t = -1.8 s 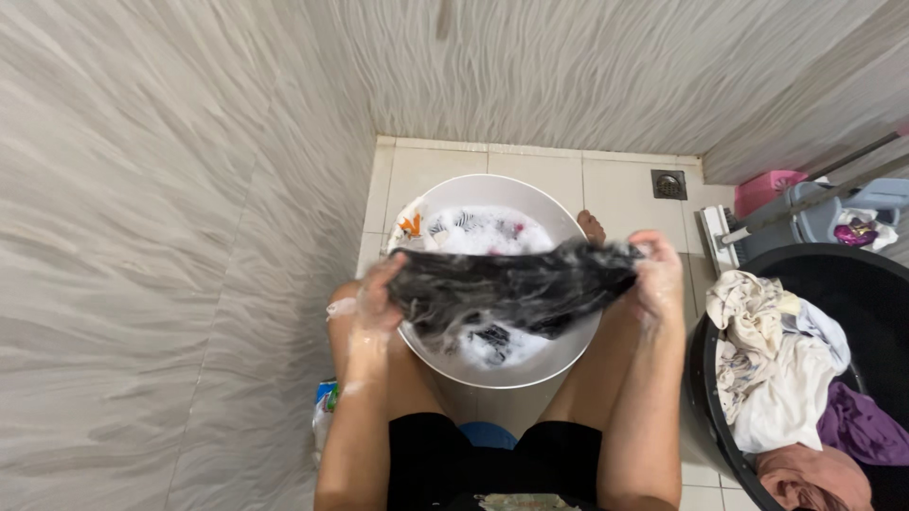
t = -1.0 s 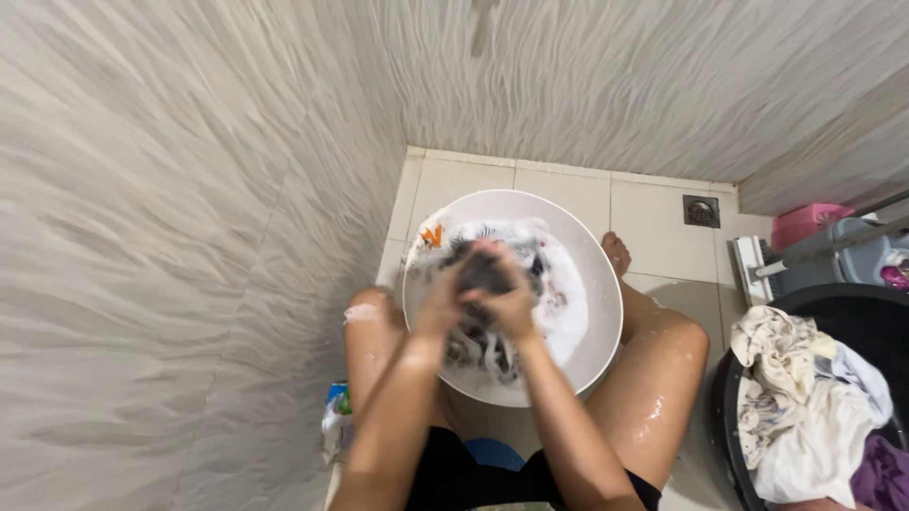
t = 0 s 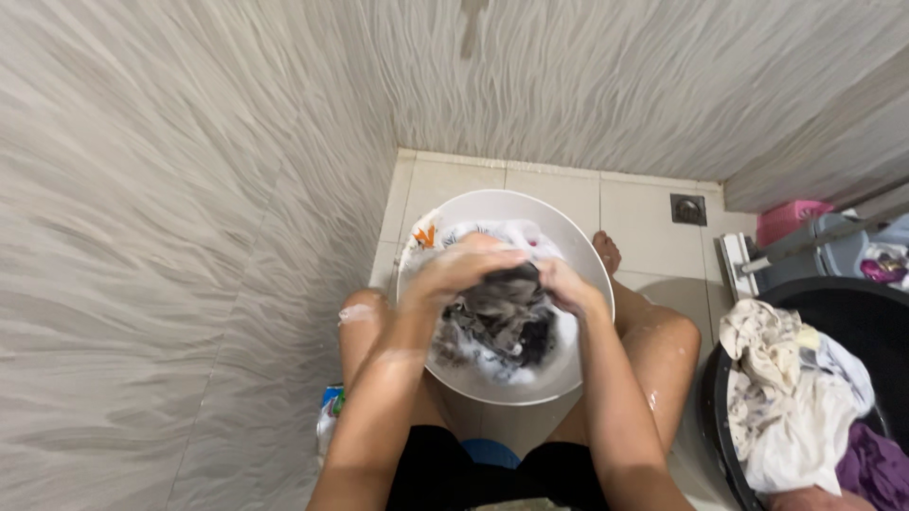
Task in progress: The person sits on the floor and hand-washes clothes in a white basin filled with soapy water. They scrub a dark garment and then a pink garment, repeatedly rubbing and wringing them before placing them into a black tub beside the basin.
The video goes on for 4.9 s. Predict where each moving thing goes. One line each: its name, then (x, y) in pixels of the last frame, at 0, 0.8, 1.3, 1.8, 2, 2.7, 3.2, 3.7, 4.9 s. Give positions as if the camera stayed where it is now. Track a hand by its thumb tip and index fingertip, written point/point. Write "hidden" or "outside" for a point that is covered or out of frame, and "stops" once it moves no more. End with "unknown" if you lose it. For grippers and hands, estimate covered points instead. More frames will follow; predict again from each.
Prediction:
dark grey-black garment: (503, 305) (498, 299) (503, 270) (512, 296) (522, 285) (490, 271) (497, 282) (504, 272) (511, 283)
left hand: (517, 256)/(517, 269) (541, 313)/(537, 319) (460, 227)/(490, 234) (510, 267)/(510, 264) (495, 280)/(501, 277) (440, 234)/(473, 229) (512, 289)/(513, 276) (442, 259)/(458, 256) (488, 258)/(500, 269)
right hand: (530, 276)/(524, 269) (494, 235)/(500, 241) (523, 285)/(526, 259) (498, 240)/(507, 224) (546, 235)/(545, 219) (524, 272)/(528, 256) (496, 265)/(498, 270) (576, 236)/(584, 239) (538, 227)/(550, 231)

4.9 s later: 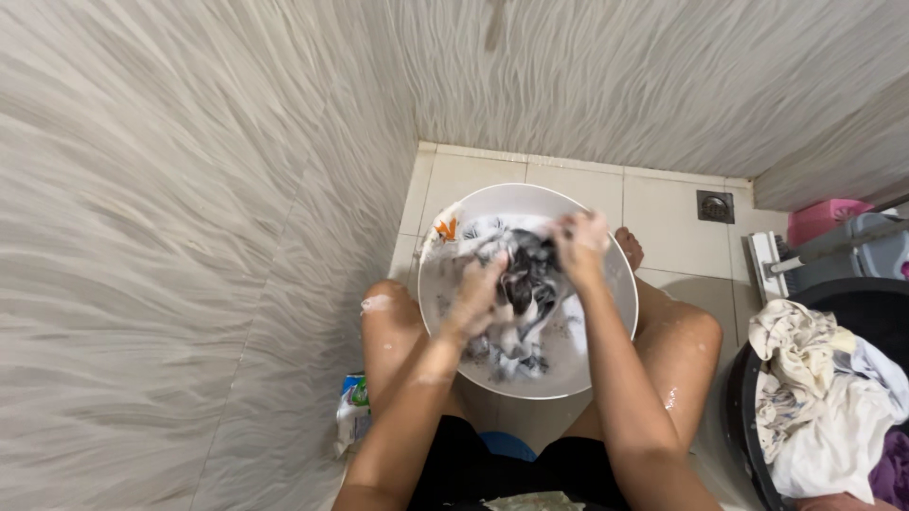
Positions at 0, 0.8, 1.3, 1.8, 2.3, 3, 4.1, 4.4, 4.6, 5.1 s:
dark grey-black garment: (524, 281) (516, 314) (519, 320) (521, 300) (523, 282) (524, 297) (510, 270) (520, 284) (510, 271) (499, 291)
left hand: (502, 256)/(513, 267) (519, 266)/(531, 274) (542, 303)/(539, 311) (473, 304)/(467, 278) (533, 261)/(536, 258) (535, 316)/(511, 275) (497, 243)/(515, 244) (519, 263)/(522, 255) (490, 266)/(498, 252) (455, 294)/(460, 303)
right hand: (551, 226)/(563, 231) (523, 268)/(516, 272) (550, 252)/(550, 256) (596, 325)/(575, 293) (504, 272)/(517, 255) (522, 259)/(519, 253) (479, 272)/(487, 252) (524, 231)/(534, 210) (549, 250)/(554, 229) (537, 367)/(534, 353)

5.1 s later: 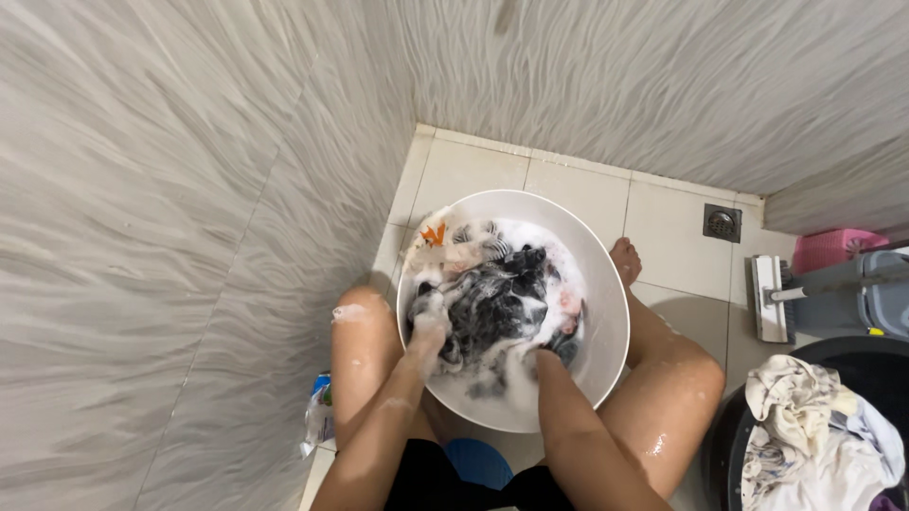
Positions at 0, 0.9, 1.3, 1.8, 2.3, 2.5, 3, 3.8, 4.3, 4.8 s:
dark grey-black garment: (494, 302) (500, 305) (517, 325) (531, 332) (519, 338) (506, 325) (501, 294) (515, 309) (514, 302) (479, 293)
left hand: (446, 303)/(451, 314) (496, 293)/(502, 281) (519, 315)/(521, 313) (492, 281)/(507, 293) (528, 304)/(527, 307) (488, 301)/(488, 283) (536, 357)/(521, 338) (512, 299)/(508, 283) (473, 297)/(485, 289) (434, 262)/(445, 252)
right hand: (528, 389)/(526, 370) (467, 316)/(469, 302) (530, 272)/(536, 272) (507, 317)/(507, 311) (522, 287)/(517, 302) (531, 259)/(543, 266) (553, 322)/(552, 308) (482, 292)/(499, 282) (555, 296)/(574, 256) (526, 310)/(535, 276)

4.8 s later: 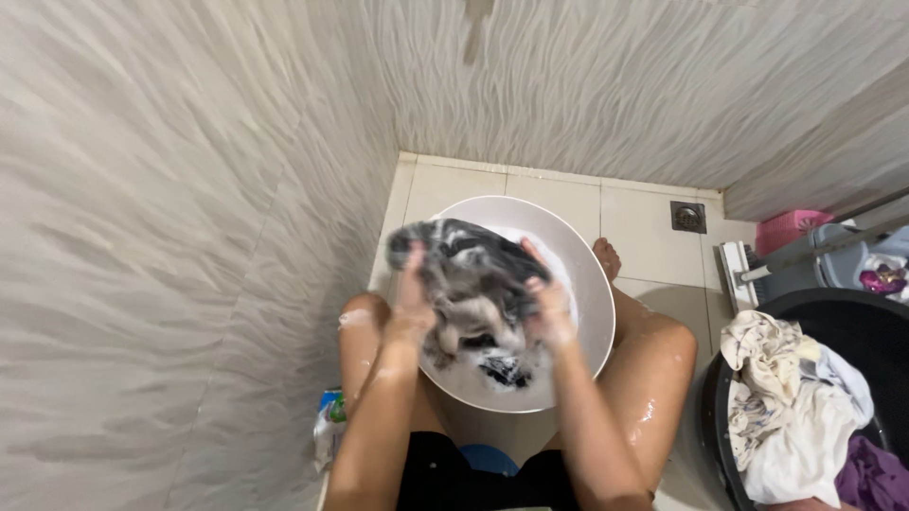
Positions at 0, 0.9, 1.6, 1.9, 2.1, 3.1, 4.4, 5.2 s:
dark grey-black garment: (472, 277) (507, 304) (501, 326) (511, 301) (504, 298) (484, 295) (487, 289) (497, 312)
left hand: (430, 248)/(439, 241) (498, 289)/(506, 287) (513, 271)/(518, 276) (471, 279)/(475, 289) (509, 304)/(478, 295) (476, 262)/(483, 258) (469, 264)/(486, 266) (444, 274)/(458, 268)
right hand: (514, 290)/(519, 261) (519, 311)/(509, 284) (507, 246)/(510, 255) (560, 263)/(568, 267) (532, 272)/(527, 276) (498, 277)/(500, 270) (488, 294)/(499, 268) (549, 303)/(565, 258)

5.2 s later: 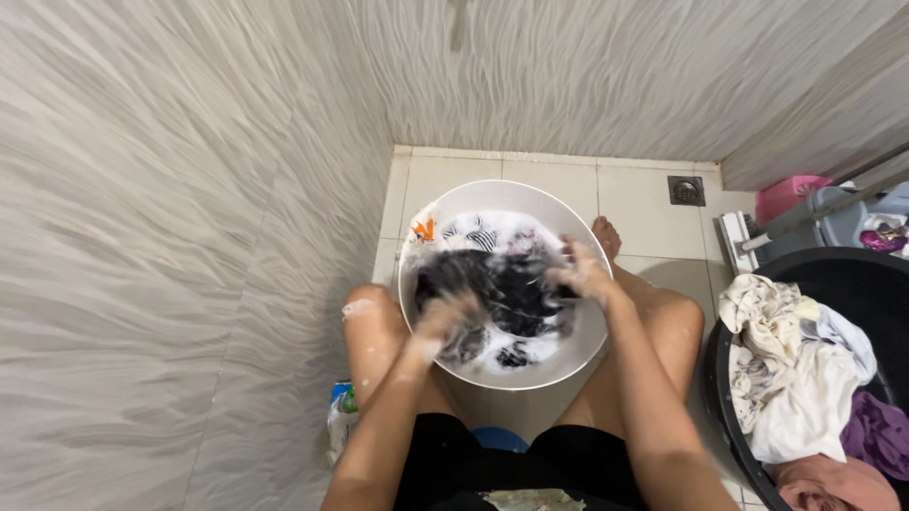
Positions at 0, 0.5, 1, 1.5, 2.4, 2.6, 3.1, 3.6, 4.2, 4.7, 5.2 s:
dark grey-black garment: (494, 291) (490, 254) (493, 269) (510, 278) (495, 275) (511, 262) (482, 254) (508, 302) (498, 283) (514, 263) (495, 281)
left hand: (438, 255)/(453, 249) (421, 224)/(439, 222) (490, 254)/(490, 259) (508, 248)/(522, 251) (498, 236)/(501, 239) (522, 230)/(522, 217) (428, 216)/(454, 207) (494, 280)/(499, 280) (478, 258)/(487, 251) (473, 257)/(486, 248) (451, 278)/(442, 273)
right hand: (545, 280)/(559, 235) (547, 258)/(542, 250) (516, 215)/(523, 216) (526, 278)/(499, 248) (499, 209)/(504, 205) (514, 212)/(526, 187) (534, 256)/(526, 240) (512, 235)/(517, 238) (526, 303)/(520, 273) (459, 256)/(473, 245) (538, 261)/(557, 244)

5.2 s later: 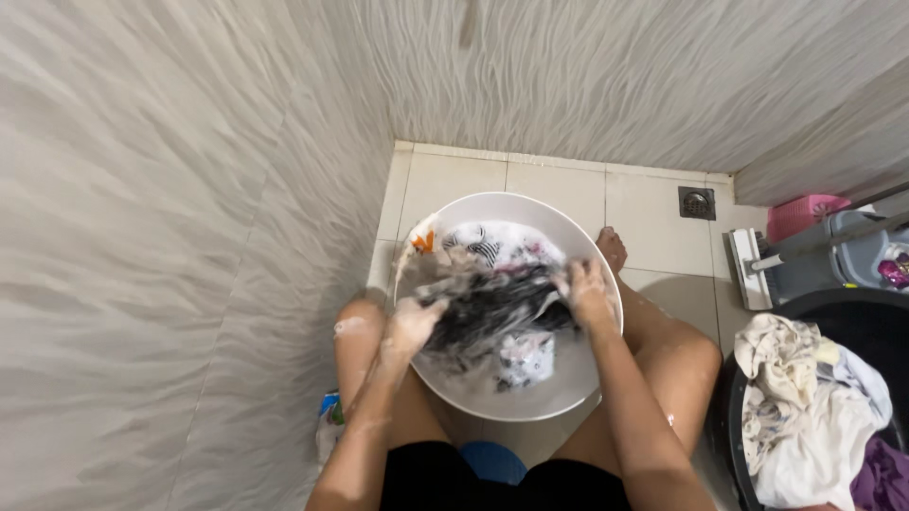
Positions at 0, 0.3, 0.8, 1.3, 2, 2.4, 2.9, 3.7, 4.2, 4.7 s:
dark grey-black garment: (497, 305) (482, 304) (479, 314) (506, 280) (510, 264) (517, 286) (531, 307) (490, 309) (515, 304) (785, 330)
left hand: (451, 303)/(441, 295) (484, 346)/(464, 326) (485, 343)/(468, 338) (487, 270)/(476, 279) (451, 273)/(478, 268) (468, 298)/(480, 275) (543, 329)/(522, 302) (523, 295)/(506, 288) (503, 246)/(514, 268) (771, 343)/(749, 273)
right hand: (544, 284)/(565, 266) (496, 337)/(507, 289) (489, 345)/(499, 295) (504, 309)/(534, 265) (548, 232)/(528, 229) (545, 277)/(527, 264) (554, 270)/(513, 269) (496, 349)/(490, 336) (540, 301)/(534, 292) (824, 372)/(845, 367)

